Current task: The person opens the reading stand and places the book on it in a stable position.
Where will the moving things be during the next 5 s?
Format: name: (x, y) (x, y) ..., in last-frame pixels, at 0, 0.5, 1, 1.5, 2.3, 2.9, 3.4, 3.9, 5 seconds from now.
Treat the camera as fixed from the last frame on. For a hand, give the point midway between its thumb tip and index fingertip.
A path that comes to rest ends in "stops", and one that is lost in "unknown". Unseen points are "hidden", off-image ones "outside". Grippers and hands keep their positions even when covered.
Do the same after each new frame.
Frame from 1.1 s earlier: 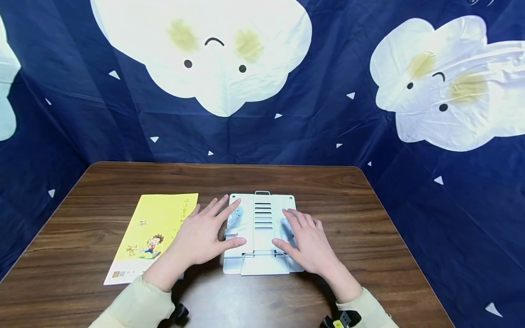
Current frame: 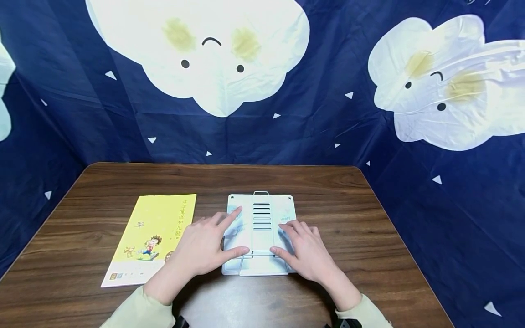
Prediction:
left hand: (237, 229) (239, 233) (238, 239) (237, 249) (241, 254) (241, 255) (238, 259) stops
right hand: (268, 238) (267, 243) (268, 249) (269, 252) (270, 256) (272, 256) (275, 254) (274, 254) (276, 258)

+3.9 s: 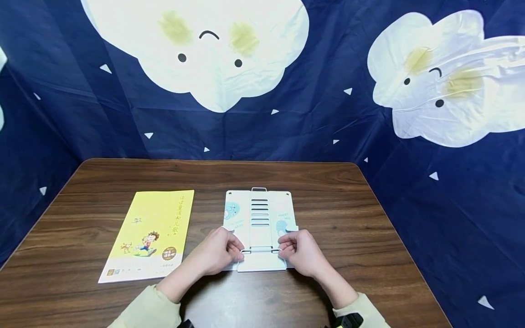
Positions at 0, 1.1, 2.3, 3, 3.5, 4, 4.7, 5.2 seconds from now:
left hand: (234, 257) (234, 258) (236, 262) (235, 263) (235, 263) (238, 259) (237, 250) (231, 236)
right hand: (272, 250) (274, 254) (276, 257) (275, 259) (274, 258) (273, 256) (280, 248) (284, 242)

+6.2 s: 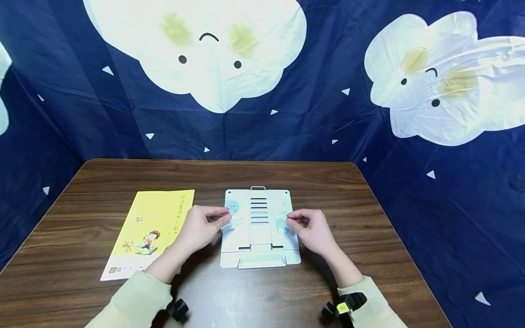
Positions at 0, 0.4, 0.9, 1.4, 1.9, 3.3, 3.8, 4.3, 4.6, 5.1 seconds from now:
left hand: (223, 215) (220, 209) (217, 205) (214, 201) (215, 200) (218, 200) stops
right hand: (280, 221) (281, 215) (282, 210) (283, 207) stops

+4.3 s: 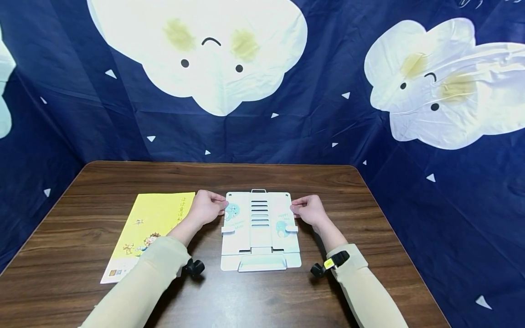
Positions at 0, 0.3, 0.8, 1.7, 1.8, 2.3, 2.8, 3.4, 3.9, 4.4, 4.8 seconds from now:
left hand: (220, 203) (219, 202) (220, 200) (220, 197) (220, 197) (220, 195) (219, 193) stops

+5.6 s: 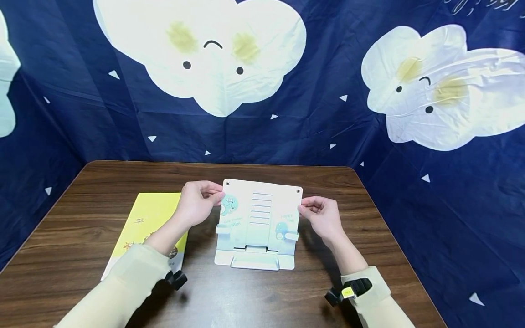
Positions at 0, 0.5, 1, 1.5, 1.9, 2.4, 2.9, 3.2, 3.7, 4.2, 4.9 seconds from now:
left hand: (216, 193) (215, 194) (216, 189) (240, 184) (259, 187) (267, 193) (267, 192) (267, 192) stops
right hand: (292, 206) (293, 207) (294, 208) (294, 209) (294, 209) (294, 208) (292, 200) (292, 200) (291, 203) (290, 209) (285, 217)

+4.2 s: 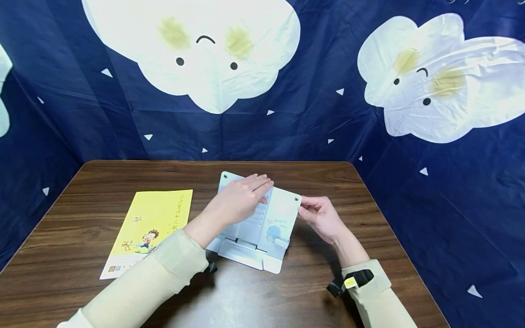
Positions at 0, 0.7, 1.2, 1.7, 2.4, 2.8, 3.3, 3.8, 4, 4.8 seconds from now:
white folding metal reading stand: (253, 223) (251, 221) (249, 219) (248, 220) (247, 218) stops
left hand: (263, 191) (260, 192) (259, 195) (257, 197) (255, 197) stops
right hand: (286, 205) (281, 213) (277, 217) (273, 221) (270, 223) (268, 225) (263, 227) (259, 228) (257, 228) (251, 230)

